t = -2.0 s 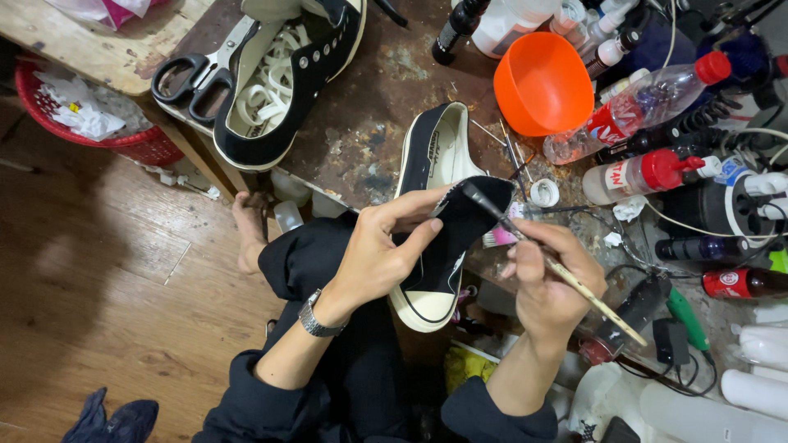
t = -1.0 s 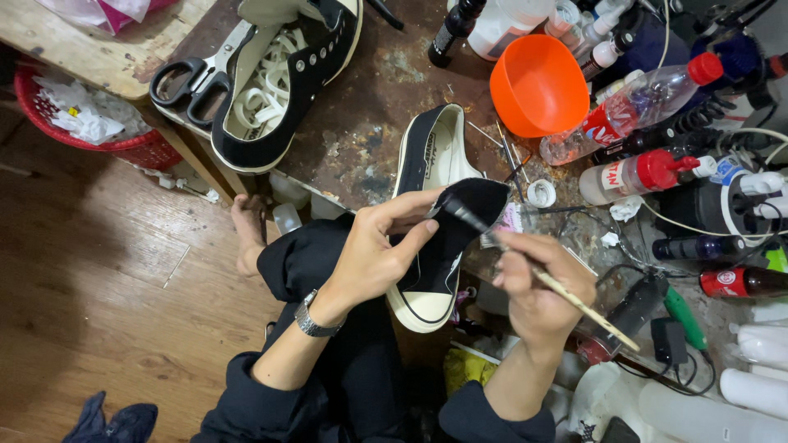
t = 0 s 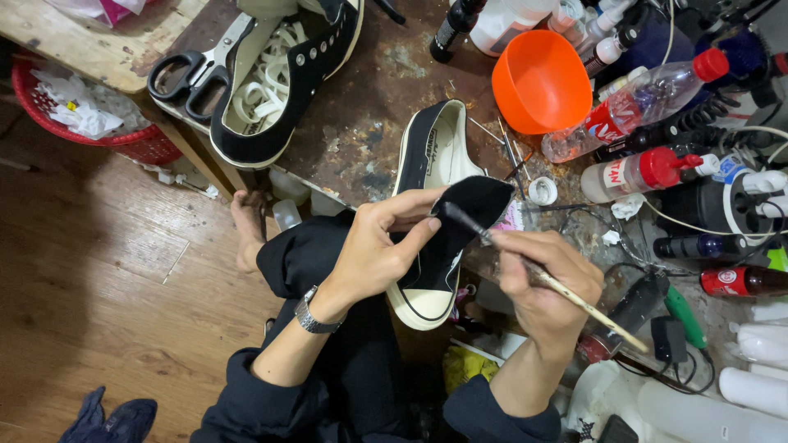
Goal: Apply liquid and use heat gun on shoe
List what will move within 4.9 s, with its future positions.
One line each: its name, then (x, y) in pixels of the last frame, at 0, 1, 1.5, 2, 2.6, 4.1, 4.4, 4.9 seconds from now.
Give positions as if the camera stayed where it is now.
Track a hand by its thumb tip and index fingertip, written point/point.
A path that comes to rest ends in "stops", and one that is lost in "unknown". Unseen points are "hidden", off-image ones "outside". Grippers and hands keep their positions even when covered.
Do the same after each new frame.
paintbrush with pale wooden handle: (544, 277) (544, 274) (551, 271) (540, 272) (534, 287) (532, 291) (530, 295) (541, 284)
left hand: (438, 221)/(454, 191) (440, 222)/(453, 191) (440, 222)/(455, 192) (430, 229)/(449, 189) (355, 185)/(437, 162) (341, 186)/(416, 143) (341, 186)/(415, 145) (340, 188)/(411, 137)
right hand: (497, 245)/(496, 242) (502, 241)/(499, 235) (514, 243)/(512, 229) (496, 244)/(496, 239) (484, 255)/(479, 252) (485, 259)/(476, 256) (486, 260)/(477, 256) (494, 249)/(490, 246)

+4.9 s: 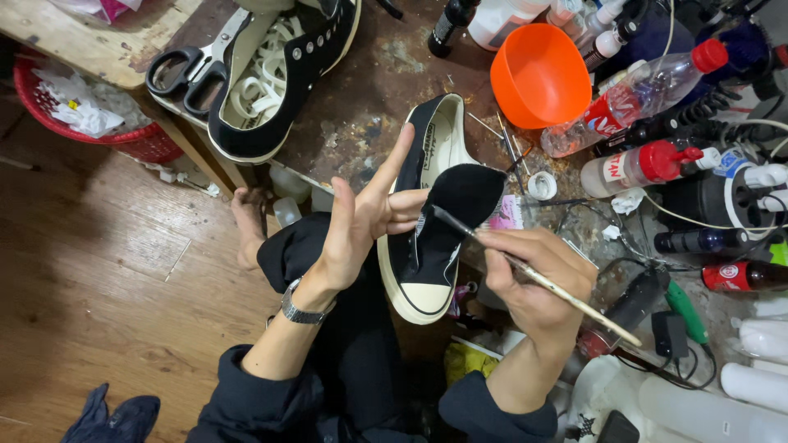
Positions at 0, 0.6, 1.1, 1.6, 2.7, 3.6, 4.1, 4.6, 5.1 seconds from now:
paintbrush with pale wooden handle: (537, 276) (541, 273) (536, 275) (548, 273) (561, 323) (519, 287) (542, 223) (536, 232) (543, 241)
left hand: (334, 180)/(406, 130) (331, 182)/(409, 128) (335, 185)/(411, 131) (338, 189)/(416, 128) (383, 188)/(394, 128) (414, 239)/(394, 205) (412, 234)/(400, 212) (406, 241)/(426, 226) (410, 243)/(426, 210)
right hand: (489, 240)/(486, 238) (494, 243)/(492, 241) (487, 247)/(483, 241) (505, 246)/(500, 236) (560, 317)/(568, 290) (481, 263)/(537, 247) (487, 217)/(565, 188) (487, 222)/(559, 196) (499, 232)/(568, 208)

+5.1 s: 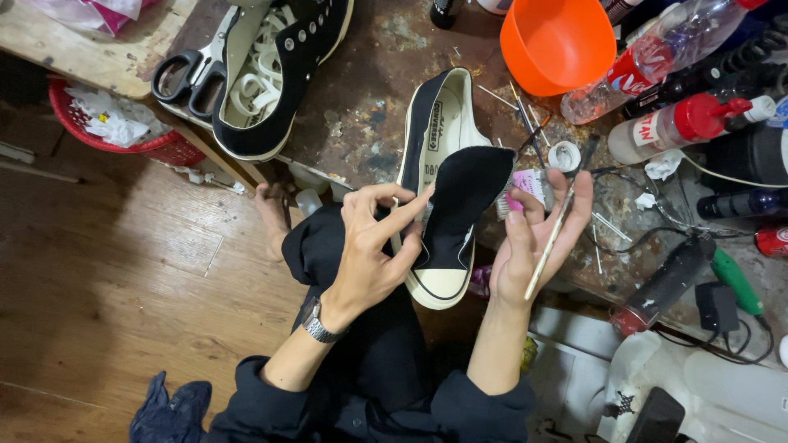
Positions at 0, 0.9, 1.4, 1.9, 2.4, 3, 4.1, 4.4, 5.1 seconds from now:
paintbrush with pale wooden handle: (561, 217) (598, 280) (570, 151) (565, 172) (545, 159) (541, 166) (644, 262) (637, 248) (598, 284)
right hand: (513, 211)/(588, 179) (610, 284)/(615, 246) (499, 176)/(543, 156) (491, 185)/(548, 174) (478, 177)/(531, 160) (476, 178)/(525, 164) (611, 244)/(593, 238) (597, 230)/(580, 229) (583, 266)/(570, 255)

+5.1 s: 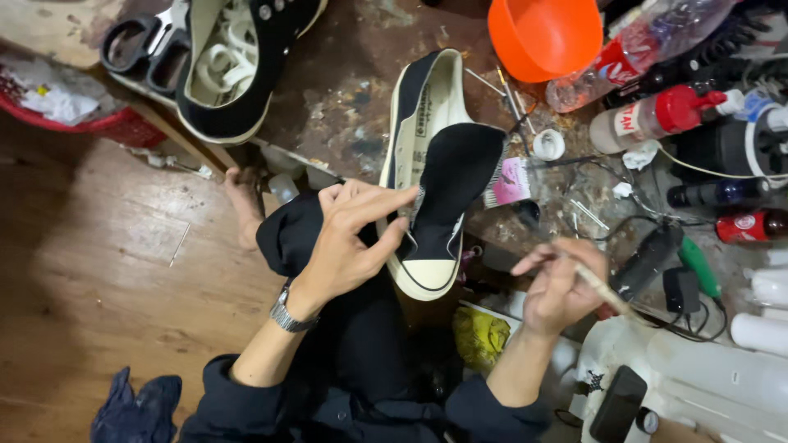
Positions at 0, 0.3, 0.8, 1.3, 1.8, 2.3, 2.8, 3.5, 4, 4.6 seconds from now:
paintbrush with pale wooden handle: (584, 271) (515, 279) (515, 260) (516, 255) (520, 257) (523, 257) (523, 256) (525, 257) (524, 252) (521, 262)
right hand: (570, 254)/(557, 243) (478, 256)/(482, 246) (470, 237)/(464, 231) (469, 232)/(465, 226) (470, 232)/(466, 228) (474, 232)/(467, 228) (474, 234)/(467, 228) (474, 232)/(469, 225) (473, 226)/(467, 221) (468, 237)/(461, 234)

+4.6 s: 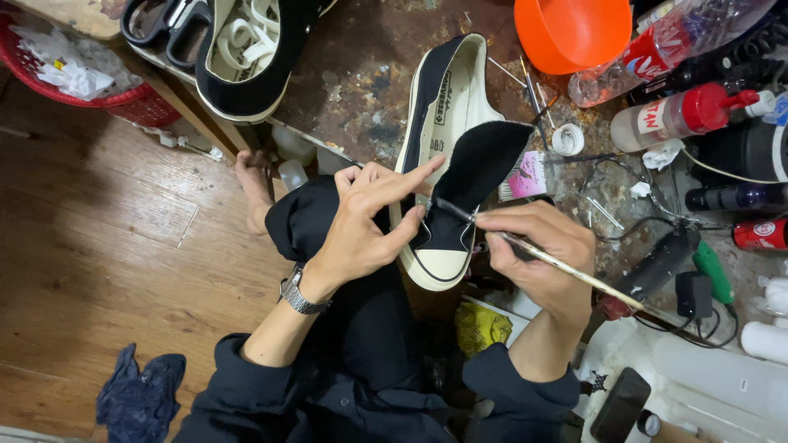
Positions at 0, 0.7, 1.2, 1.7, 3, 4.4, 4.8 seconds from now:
paintbrush with pale wooden handle: (539, 253) (530, 260) (529, 262) (516, 273) (623, 247) (507, 283) (503, 283)
right hand: (487, 226)/(479, 222) (482, 234)/(472, 233) (481, 235)/(471, 236) (473, 241)/(462, 240) (596, 220)/(578, 224) (465, 246)/(461, 237) (462, 245)/(457, 236)

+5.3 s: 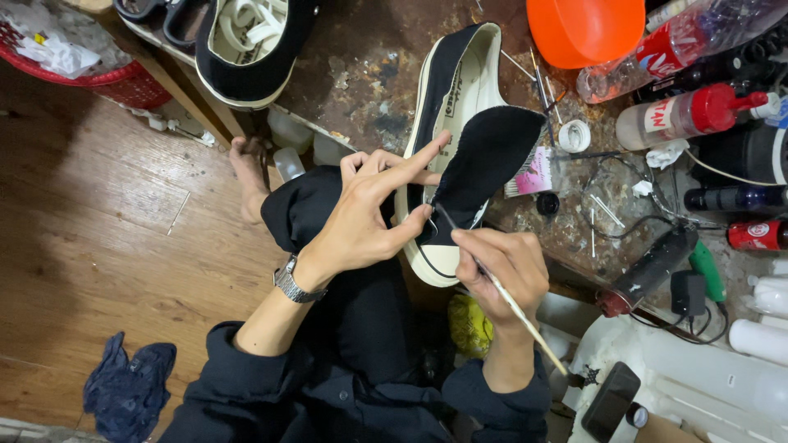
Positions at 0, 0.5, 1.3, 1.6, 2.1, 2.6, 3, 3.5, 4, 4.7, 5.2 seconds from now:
paintbrush with pale wooden handle: (502, 290) (497, 289) (501, 289) (497, 288) (494, 287) (499, 285) (511, 291) (514, 291) (521, 278) (534, 272) (539, 276)
right hand: (462, 248)/(457, 236) (459, 249)/(455, 235) (462, 249)/(458, 235) (461, 246)/(456, 232) (459, 251)/(456, 231) (465, 248)/(464, 232) (468, 245)/(467, 232) (471, 245)/(465, 234) (475, 233)/(473, 221) (485, 226)/(479, 215) (488, 227)/(485, 215)

